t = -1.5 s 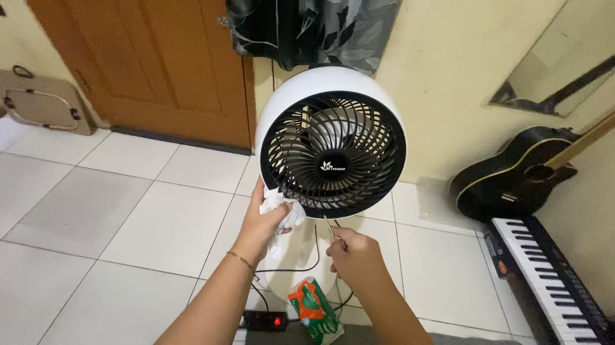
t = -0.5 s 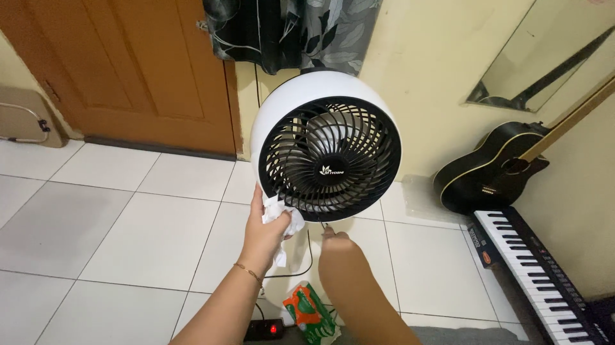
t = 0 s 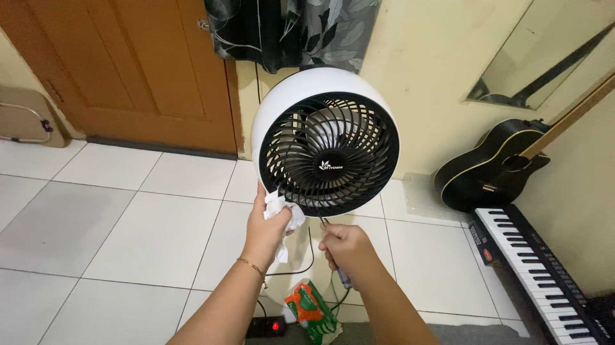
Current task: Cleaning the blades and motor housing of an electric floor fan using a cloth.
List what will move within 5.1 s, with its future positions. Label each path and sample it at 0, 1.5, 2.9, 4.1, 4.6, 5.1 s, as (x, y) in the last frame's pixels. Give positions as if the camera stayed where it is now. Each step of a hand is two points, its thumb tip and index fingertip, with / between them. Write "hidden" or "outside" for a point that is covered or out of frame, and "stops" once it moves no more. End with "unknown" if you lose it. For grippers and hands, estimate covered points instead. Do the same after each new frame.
purple-handled screwdriver: (337, 259) (339, 250) (325, 220) (336, 253) stops
right hand: (323, 232)/(317, 242) (326, 228)/(315, 220) (326, 229)/(319, 229) (327, 227)/(320, 223) stops

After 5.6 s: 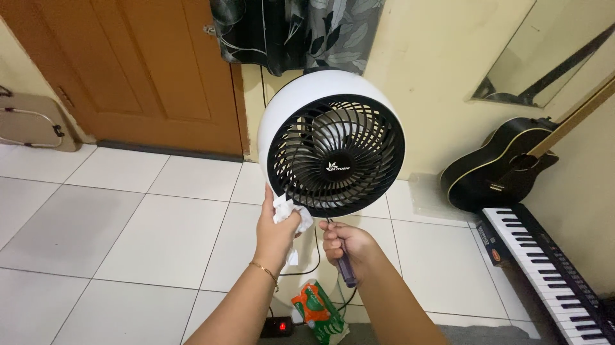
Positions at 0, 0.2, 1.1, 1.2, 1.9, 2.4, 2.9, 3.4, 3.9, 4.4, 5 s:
purple-handled screwdriver: (343, 256) (343, 255) (342, 258) (331, 223) (342, 256) (333, 226) (341, 253) (330, 220) (342, 253) (331, 222) (338, 252)
right hand: (331, 229)/(324, 226) (331, 227)/(325, 225) (328, 228)/(321, 229) (333, 234)/(325, 232) (333, 229)/(321, 222) (333, 226)/(332, 224) (332, 225)/(324, 226) (335, 232)/(332, 230) (334, 228)/(320, 222) (340, 237)/(337, 222) (328, 229)/(325, 224)

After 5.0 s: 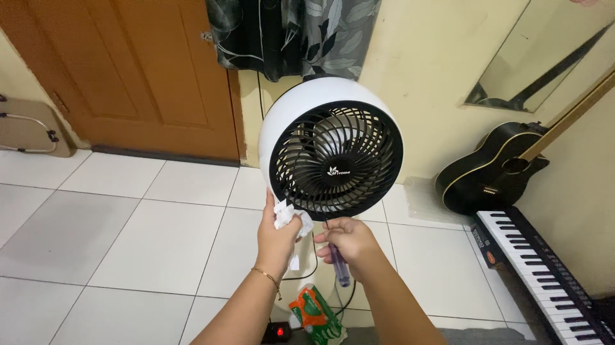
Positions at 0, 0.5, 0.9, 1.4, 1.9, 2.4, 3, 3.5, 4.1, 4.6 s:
purple-handled screwdriver: (336, 256) (342, 260) (343, 260) (344, 259) (345, 259) (345, 259) (331, 229) (337, 236) (331, 226) (333, 230)
right hand: (326, 232)/(324, 228) (332, 239)/(327, 233) (334, 241)/(329, 234) (334, 242)/(329, 235) (335, 242)/(329, 234) (333, 238)/(328, 232) (338, 240)/(337, 232) (332, 238)/(335, 227) (338, 237)/(337, 234) (347, 242)/(339, 226)

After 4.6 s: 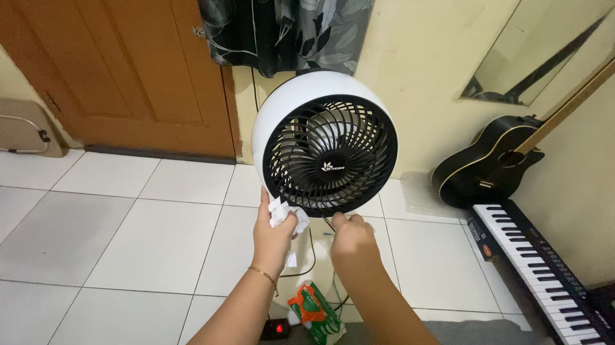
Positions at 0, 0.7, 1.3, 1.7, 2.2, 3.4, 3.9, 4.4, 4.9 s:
purple-handled screwdriver: (331, 226) (338, 257) (326, 222) (334, 231) (335, 232) (338, 254) (331, 226) (333, 231) (338, 251)
right hand: (345, 238)/(336, 222) (331, 235)/(320, 226) (334, 231)/(328, 219) (339, 233)/(337, 225) (331, 235)/(327, 229) (332, 233)/(319, 227) (326, 238)/(325, 228) (334, 230)/(331, 224) (334, 231)/(325, 225)

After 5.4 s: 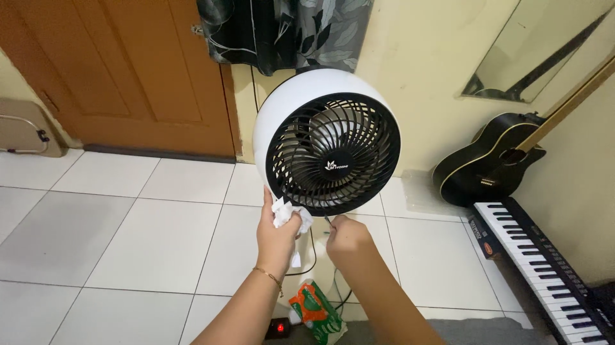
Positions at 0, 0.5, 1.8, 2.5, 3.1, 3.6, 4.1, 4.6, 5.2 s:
purple-handled screwdriver: (331, 224) (333, 220) (356, 194) (403, 166) (396, 161) (386, 182) (388, 178) (387, 185) (392, 193)
crumpled white cloth: (290, 215) (290, 214) (276, 208) (290, 170) (293, 168) (288, 170) (287, 174) (288, 173) (282, 183)
left hand: (297, 214)/(267, 186) (297, 214)/(266, 187) (287, 207)/(253, 182) (293, 178)/(291, 143) (293, 178)/(288, 144) (292, 182)/(282, 146) (291, 179)/(282, 151) (291, 184)/(284, 155) (289, 178)/(274, 168)
right hand: (333, 227)/(332, 226) (341, 236)/(339, 229) (347, 197)/(337, 200) (398, 164)/(389, 158) (390, 161)/(381, 151) (385, 160)/(376, 147) (387, 152)/(378, 145) (387, 163)/(378, 147) (396, 165)/(388, 151)

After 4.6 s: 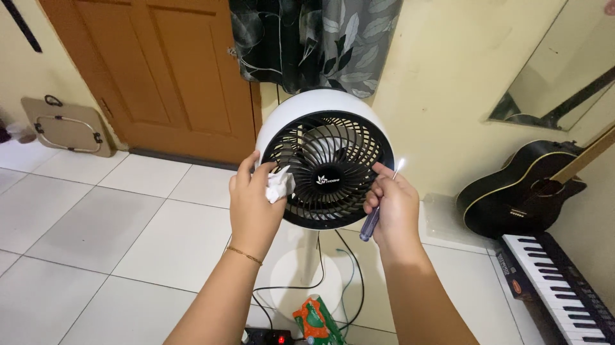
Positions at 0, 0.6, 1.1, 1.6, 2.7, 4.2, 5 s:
black round fan grille: (327, 175) (332, 180) (340, 191) (339, 220) (313, 253) (257, 235) (213, 235)
purple-handled screwdriver: (379, 204) (381, 213) (395, 223) (396, 256) (387, 272) (329, 238) (276, 276)
crumpled white cloth: (279, 184) (272, 193) (264, 201) (253, 214) (212, 215) (165, 225) (155, 274)
left hand: (282, 195)/(276, 167) (279, 189)/(265, 178) (278, 203)/(276, 185) (270, 223)/(276, 204) (214, 218)/(215, 177) (175, 219)/(175, 206) (164, 267)/(169, 256)
right hand: (379, 181)/(373, 166) (386, 184)/(380, 170) (401, 196)/(394, 182) (413, 208)/(400, 218) (372, 224)/(359, 234) (313, 235)/(319, 250) (249, 246)/(248, 261)

